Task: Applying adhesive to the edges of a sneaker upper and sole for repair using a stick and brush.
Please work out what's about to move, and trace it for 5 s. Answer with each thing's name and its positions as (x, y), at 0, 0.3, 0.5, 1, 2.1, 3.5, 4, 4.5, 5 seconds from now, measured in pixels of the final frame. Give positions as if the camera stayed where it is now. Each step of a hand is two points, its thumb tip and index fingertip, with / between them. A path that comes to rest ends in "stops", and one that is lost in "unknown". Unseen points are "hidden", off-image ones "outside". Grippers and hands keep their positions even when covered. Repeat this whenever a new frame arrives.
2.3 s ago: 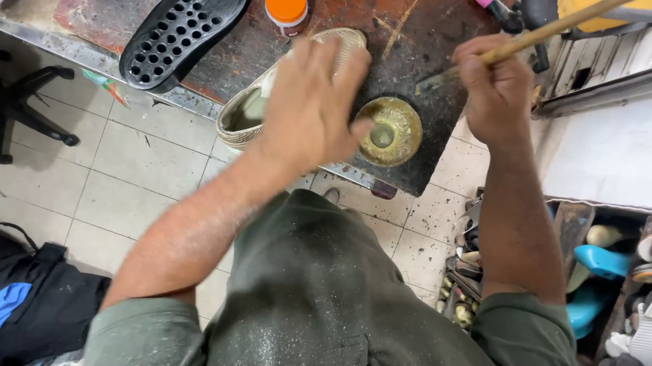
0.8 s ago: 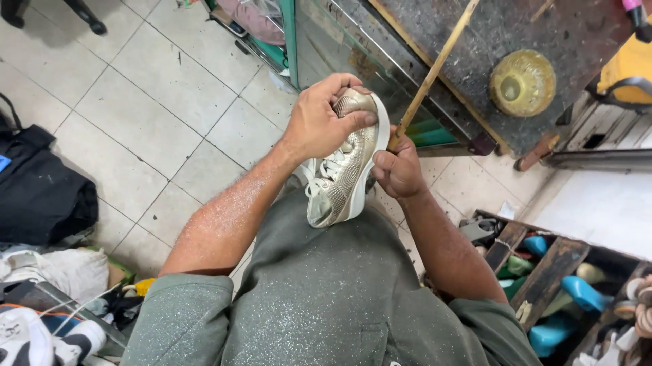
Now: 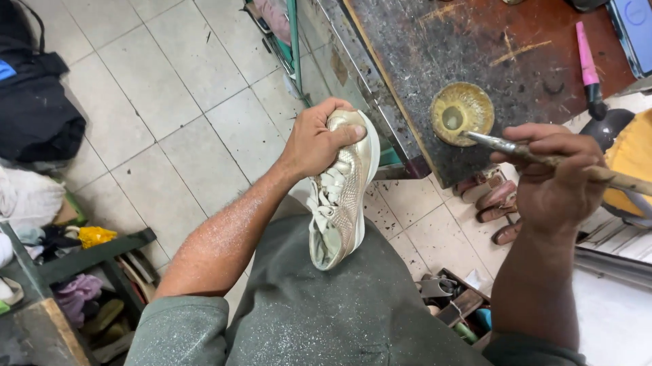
gold sneaker with white sole: (343, 185) (345, 190) (339, 185) (331, 178) stops
long wooden-handled brush: (591, 173) (592, 171) (603, 162) (616, 127) (580, 149) (481, 204) (465, 217) (467, 216) (479, 216)
left hand: (359, 130)/(354, 120) (366, 122)/(353, 123) (357, 121)/(352, 115) (342, 118)/(338, 109) (352, 119)/(348, 116) stops
right hand: (586, 157)/(539, 151) (577, 150)/(535, 143) (525, 131)/(540, 135) (478, 120)/(496, 115) (502, 116)/(524, 119) (370, 131)/(388, 138) (370, 140)/(384, 148) (370, 138)/(379, 145) (374, 140)/(388, 146)

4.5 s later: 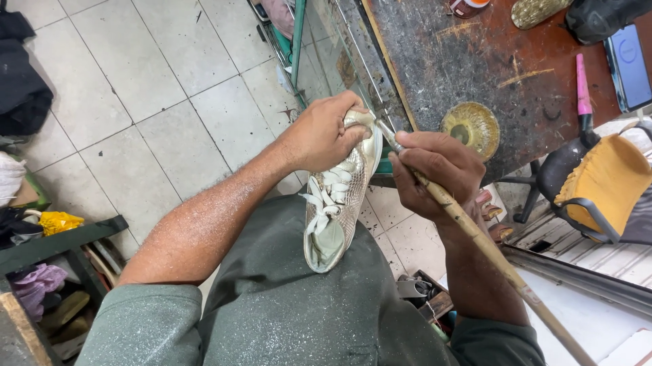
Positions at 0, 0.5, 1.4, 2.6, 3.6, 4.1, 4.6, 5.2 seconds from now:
long wooden-handled brush: (484, 241) (497, 242) (521, 96) (605, 171) (578, 181) (500, 239) (466, 246) (462, 246)
left hand: (363, 126)/(362, 118) (364, 130)/(363, 120) (362, 131)/(358, 117) (357, 143)/(348, 117) (356, 138)/(344, 118) (359, 142)/(351, 118) (352, 141)/(346, 118) (352, 143)/(344, 117)
right hand: (390, 152)/(399, 160) (395, 154)/(407, 162) (404, 169)/(408, 172) (487, 144)/(493, 140) (514, 148)/(521, 154) (396, 169)/(416, 174) (379, 162)/(387, 173) (375, 163)/(383, 172)

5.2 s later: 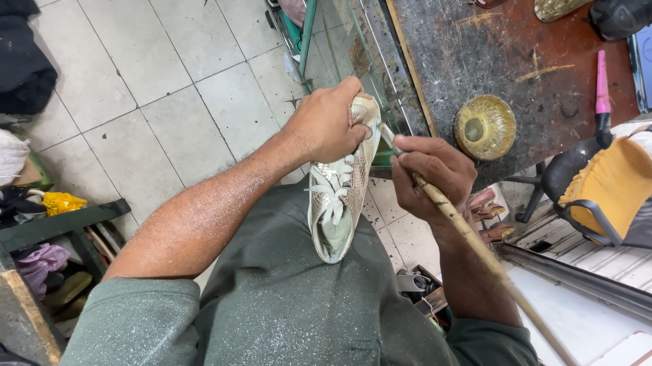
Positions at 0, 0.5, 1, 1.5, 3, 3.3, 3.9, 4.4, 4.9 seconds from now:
long wooden-handled brush: (474, 240) (469, 243) (611, 206) (629, 182) (470, 249) (499, 246) (502, 230) (499, 239) (480, 243)
right hand: (387, 152)/(396, 162) (390, 155)/(388, 163) (527, 145)/(541, 157) (498, 138)/(508, 137) (387, 168)/(389, 178) (386, 163)/(399, 169) (395, 153)/(409, 163) (397, 149)/(407, 159) (392, 153)/(399, 163)

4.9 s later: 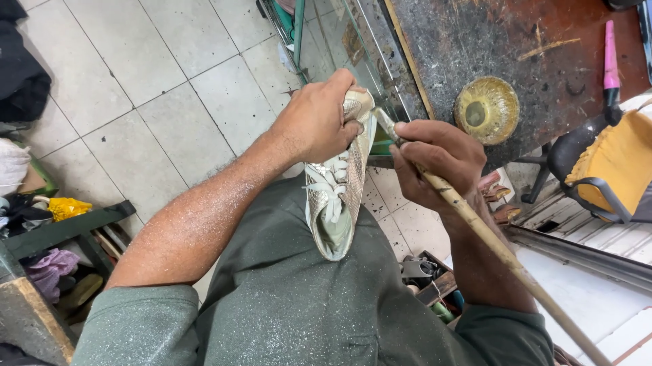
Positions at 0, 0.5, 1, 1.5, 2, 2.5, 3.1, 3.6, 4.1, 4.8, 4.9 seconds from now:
gold sneaker with white sole: (338, 174) (339, 169) (349, 165) (345, 166) (346, 167) (345, 166) (343, 166) (343, 170) (350, 176) stops
long wooden-handled brush: (484, 234) (506, 170) (439, 79) (638, 173) (639, 130) (524, 186) (513, 168) (510, 173) (513, 158) (507, 143) (508, 148)
left hand: (355, 127)/(350, 97) (354, 122)/(347, 94) (370, 159)/(355, 80) (368, 150)/(355, 83) (366, 149)/(353, 88) (358, 144)/(348, 86) (352, 144)/(342, 89) (356, 147)/(354, 87) (359, 143)/(354, 94) (362, 147)/(363, 90) (362, 144)/(362, 92)
right hand: (390, 145)/(397, 154) (434, 160)/(432, 177) (399, 156)/(389, 143) (525, 127)/(531, 130) (508, 117)/(512, 112) (433, 166)/(438, 160) (399, 152)/(411, 150) (404, 146)/(414, 147) (409, 142)/(417, 146) (405, 151)/(413, 152) (409, 145)/(415, 145)

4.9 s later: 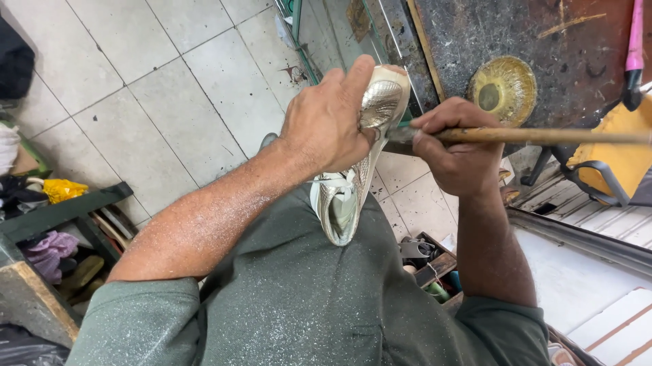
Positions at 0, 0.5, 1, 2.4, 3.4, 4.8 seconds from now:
gold sneaker with white sole: (357, 163) (349, 151) (338, 147) (334, 152) (337, 158) (339, 162)
long wooden-handled brush: (525, 135) (486, 231) (582, 205) (499, 205) (471, 219) (509, 135)
left hand: (368, 130)/(369, 72) (358, 124)/(353, 72) (361, 127)/(344, 61) (351, 115)/(330, 73) (350, 124)/(341, 76) (353, 126)/(336, 87)
right hand: (418, 130)/(424, 132) (401, 130)/(397, 142) (487, 173)/(501, 178) (392, 137)/(410, 135) (392, 129)/(392, 135) (385, 130)/(393, 135)

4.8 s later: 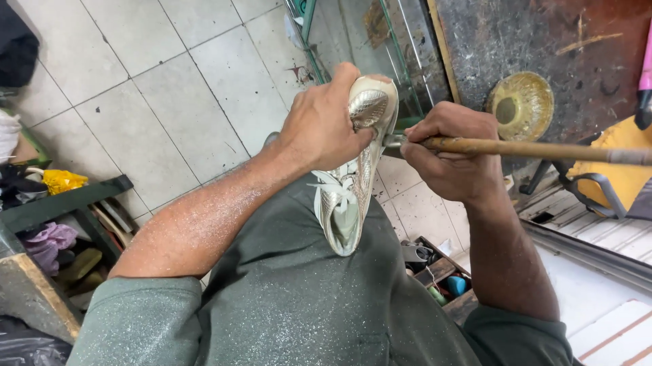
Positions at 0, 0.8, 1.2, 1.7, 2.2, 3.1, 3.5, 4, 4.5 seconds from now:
gold sneaker with white sole: (354, 168) (343, 155) (340, 159) (342, 163) (337, 160) (337, 164) (333, 160) (335, 164) (338, 164)
long wooden-handled brush: (530, 149) (470, 69) (455, 69) (425, 52) (446, 111) (476, 46) (363, 213) (331, 214) (438, 49)
left hand: (370, 133)/(355, 93) (372, 139)/(352, 64) (366, 135)/(351, 56) (367, 111)/(353, 71) (349, 122)/(346, 77) (348, 127)/(350, 82) (339, 118)/(338, 78) (340, 122)/(342, 83) (345, 123)/(351, 81)
right hand: (404, 139)/(412, 144) (387, 123)/(365, 128) (382, 125)/(372, 150) (385, 113)/(387, 154) (368, 154)/(378, 122) (409, 103)/(413, 111) (377, 156)/(395, 106) (380, 169)/(374, 134) (384, 110)/(372, 119)

